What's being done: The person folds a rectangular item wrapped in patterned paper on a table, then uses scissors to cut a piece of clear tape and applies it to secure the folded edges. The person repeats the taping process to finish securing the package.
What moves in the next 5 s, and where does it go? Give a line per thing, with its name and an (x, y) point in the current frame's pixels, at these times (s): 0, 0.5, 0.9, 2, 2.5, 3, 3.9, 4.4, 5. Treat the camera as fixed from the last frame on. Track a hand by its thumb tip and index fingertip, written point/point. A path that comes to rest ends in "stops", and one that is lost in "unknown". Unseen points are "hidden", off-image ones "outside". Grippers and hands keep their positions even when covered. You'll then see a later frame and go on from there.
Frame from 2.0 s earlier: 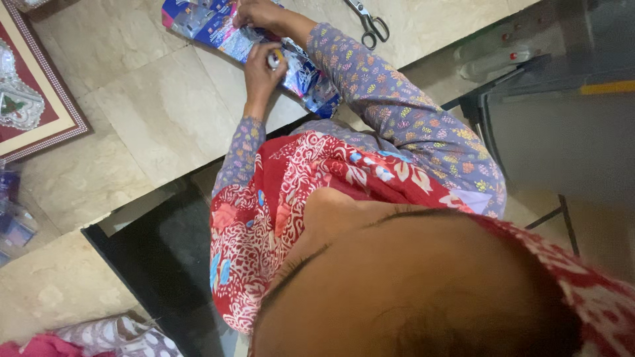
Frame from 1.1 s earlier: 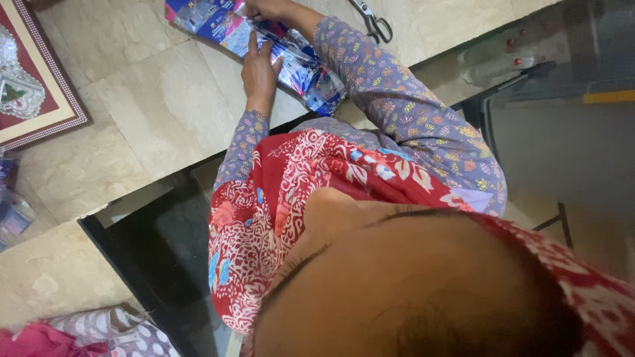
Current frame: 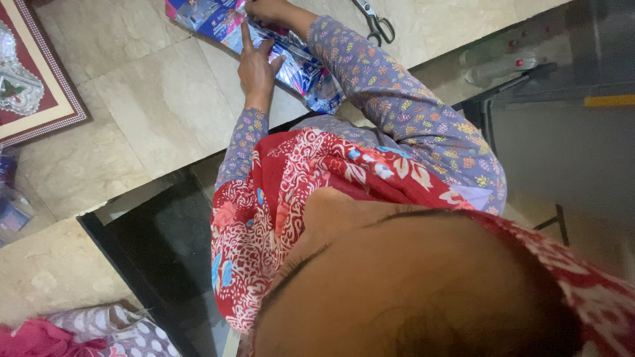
left hand: (282, 60)/(272, 41) (282, 60)/(271, 42) (283, 60)/(271, 42) (282, 58)/(271, 41) (282, 58)/(271, 40) (283, 58)/(271, 41) (285, 59)/(273, 38) (284, 58)/(269, 34) (276, 55)/(254, 23)

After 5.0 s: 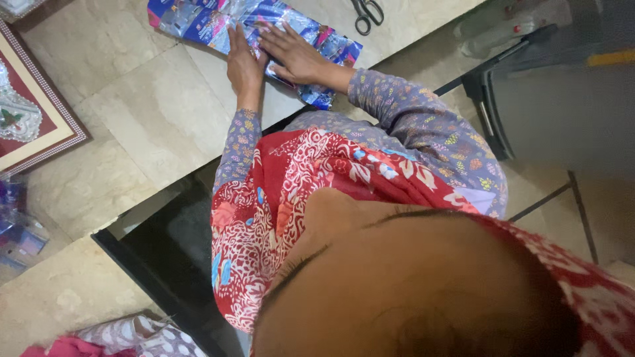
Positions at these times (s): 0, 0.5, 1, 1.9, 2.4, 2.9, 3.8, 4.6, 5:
blue patterned wrapped package: (254, 35) (256, 36) (255, 42) (243, 40) (243, 39) (240, 41) (267, 45) stops
left hand: (263, 53)/(237, 23) (238, 48)/(226, 26) (229, 54)/(225, 22) (221, 47)/(224, 23) (224, 49)/(226, 26) (222, 55)/(221, 22) (261, 34)/(212, 1) (263, 40)/(238, 8) (258, 39)/(240, 11)
right hand: (272, 67)/(260, 37) (279, 70)/(268, 40) (278, 71)/(269, 44) (252, 37)/(229, 17) (251, 33)/(230, 15) unknown

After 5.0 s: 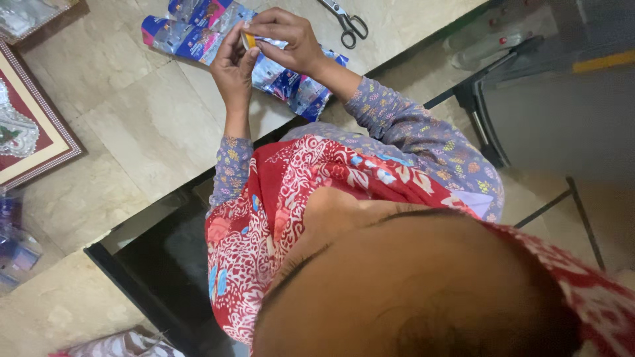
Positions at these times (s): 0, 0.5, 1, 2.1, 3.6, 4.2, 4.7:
small yellowish tape roll: (248, 41) (244, 33) (245, 35) (251, 31) (249, 24) (248, 26) (257, 31)
left hand: (257, 48)/(239, 23) (257, 46)/(233, 16) (255, 48)/(216, 7) (260, 47)/(240, 15) (254, 43)/(234, 10) (257, 43)/(235, 11) (264, 47)/(244, 15)
right hand: (259, 43)/(246, 28) (260, 45)/(254, 35) (257, 44)/(243, 14) (260, 38)/(252, 12) (262, 38)/(252, 10) (258, 35)/(252, 17) (267, 22)/(261, 12)

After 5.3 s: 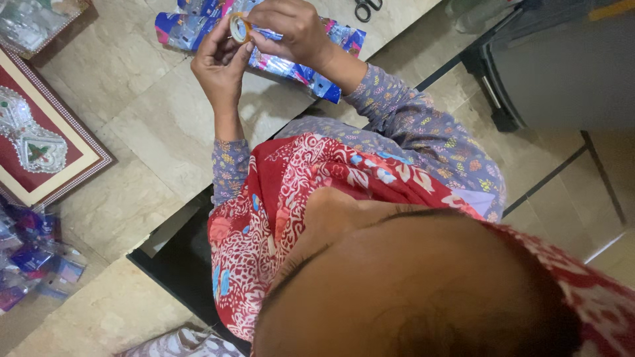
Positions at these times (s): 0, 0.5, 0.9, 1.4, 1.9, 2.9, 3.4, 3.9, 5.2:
left hand: (251, 42)/(227, 16) (250, 42)/(230, 18) (251, 47)/(228, 17) (250, 45)/(238, 25) (248, 44)/(239, 27) (252, 46)/(243, 31) (246, 45)/(240, 31) (251, 47)/(243, 29) (253, 48)/(246, 30)

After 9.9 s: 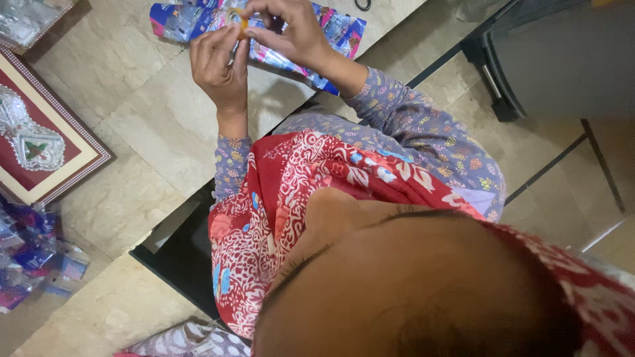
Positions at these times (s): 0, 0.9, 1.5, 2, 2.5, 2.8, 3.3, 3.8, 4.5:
right hand: (247, 32)/(247, 13) (250, 33)/(253, 18) (251, 33)/(255, 22) (249, 35)/(253, 13) (249, 36)/(255, 27) (247, 37)/(252, 15) (248, 35)/(252, 22) (248, 35)/(253, 18) (248, 36)/(252, 16)

